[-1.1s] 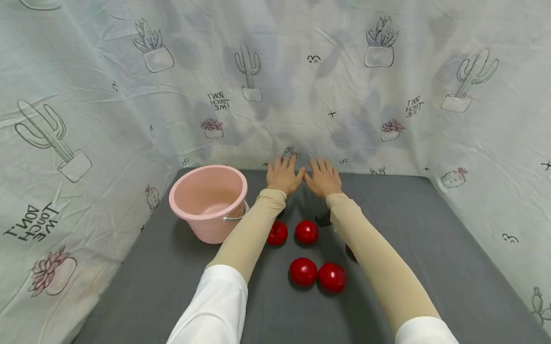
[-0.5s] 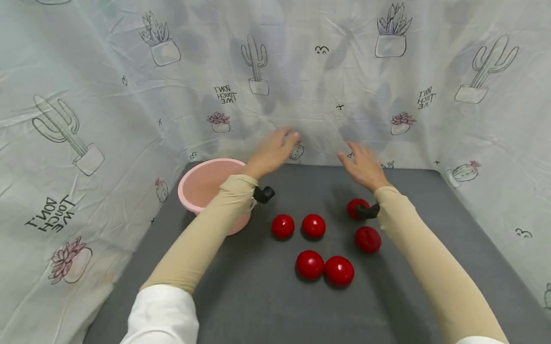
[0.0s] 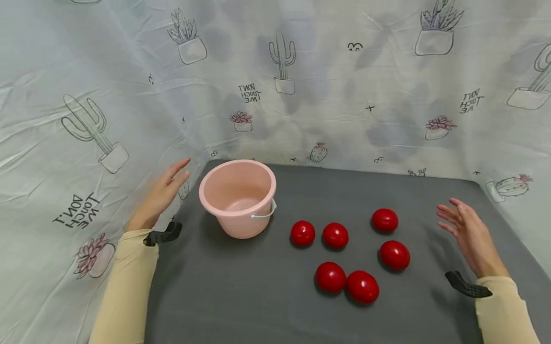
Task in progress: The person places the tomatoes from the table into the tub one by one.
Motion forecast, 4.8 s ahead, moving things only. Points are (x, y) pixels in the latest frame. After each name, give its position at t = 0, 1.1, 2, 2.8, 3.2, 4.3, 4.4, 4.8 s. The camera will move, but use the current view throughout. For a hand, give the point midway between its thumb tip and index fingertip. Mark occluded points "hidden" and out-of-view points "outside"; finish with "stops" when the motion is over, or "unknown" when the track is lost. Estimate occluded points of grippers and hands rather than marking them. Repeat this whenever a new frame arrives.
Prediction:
red tomato: (385, 221) (385, 221) (384, 220) (397, 197) (388, 163) (321, 121) (316, 120) (285, 120)
left hand: (189, 164) (204, 189) (202, 191) stops
right hand: (453, 204) (400, 213) (385, 216) (401, 192) (392, 153) (317, 109) (311, 108) (278, 110)

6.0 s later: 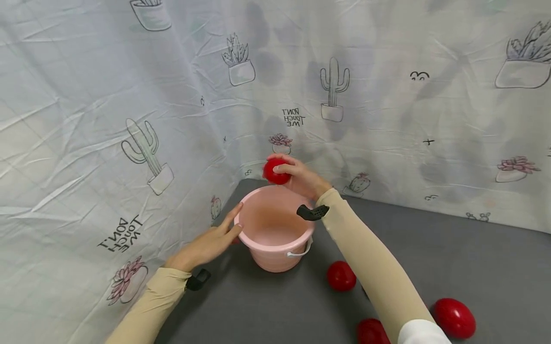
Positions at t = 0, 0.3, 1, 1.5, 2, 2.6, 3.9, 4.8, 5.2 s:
red tomato: (277, 170) (274, 178) (266, 207) (267, 211) (268, 212) (266, 236) stops
left hand: (239, 216) (239, 216) (242, 216) (240, 215) (241, 215) (241, 215) (248, 212) stops
right hand: (268, 164) (263, 173) (255, 208) (253, 216) (254, 218) (254, 208) (456, 218) (459, 269) (448, 276)

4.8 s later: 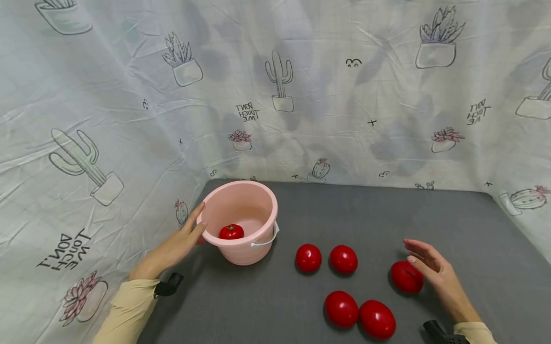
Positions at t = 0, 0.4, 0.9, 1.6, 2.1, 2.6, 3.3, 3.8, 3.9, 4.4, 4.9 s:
red tomato: (406, 277) (406, 277) (406, 277) (406, 277) (406, 277) (407, 278) (408, 275) (416, 245) (415, 236) (398, 204) (378, 170)
right hand: (406, 250) (397, 258) (407, 257) (411, 256) (408, 258) (402, 263) (397, 269) (408, 237) (408, 228) (395, 193) (374, 158)

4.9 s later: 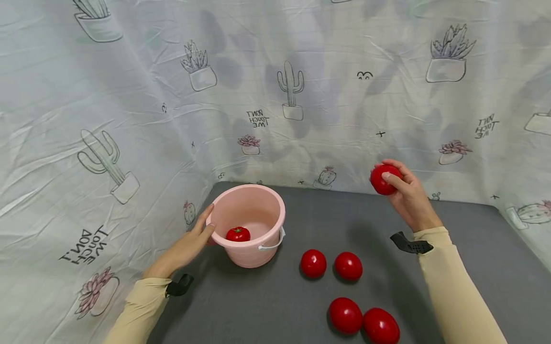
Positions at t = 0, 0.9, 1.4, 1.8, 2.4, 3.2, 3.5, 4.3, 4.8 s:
red tomato: (386, 179) (323, 158) (280, 163) (262, 169) (246, 181) (241, 205) (241, 206) (242, 209) (261, 233)
right hand: (382, 167) (316, 147) (271, 153) (252, 160) (234, 176) (225, 208) (225, 208) (225, 212) (223, 207)

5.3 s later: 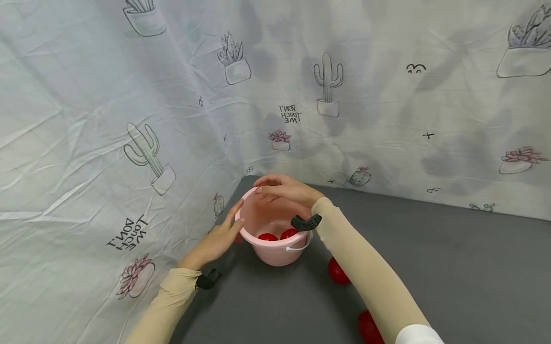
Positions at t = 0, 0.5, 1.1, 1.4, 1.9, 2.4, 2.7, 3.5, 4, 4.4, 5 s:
red tomato: outside outside outside outside outside outside outside outside (426, 320) (438, 303) (448, 280)
right hand: (253, 190) (276, 175) (364, 191) (399, 220) (433, 281) (416, 320) (410, 332) (406, 342) (416, 312) (432, 290) (445, 266)

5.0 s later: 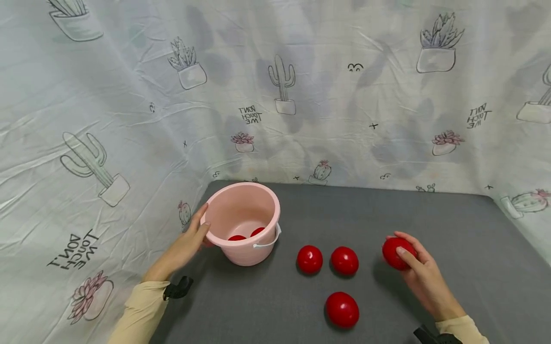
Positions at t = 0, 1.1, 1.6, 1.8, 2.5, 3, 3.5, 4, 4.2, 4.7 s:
red tomato: (399, 253) (369, 193) (352, 177) (342, 171) (290, 163) (260, 169) (241, 175) (236, 183) (235, 187) (232, 205)
right hand: (396, 241) (364, 183) (343, 166) (332, 161) (281, 153) (250, 160) (230, 171) (225, 179) (223, 183) (216, 206)

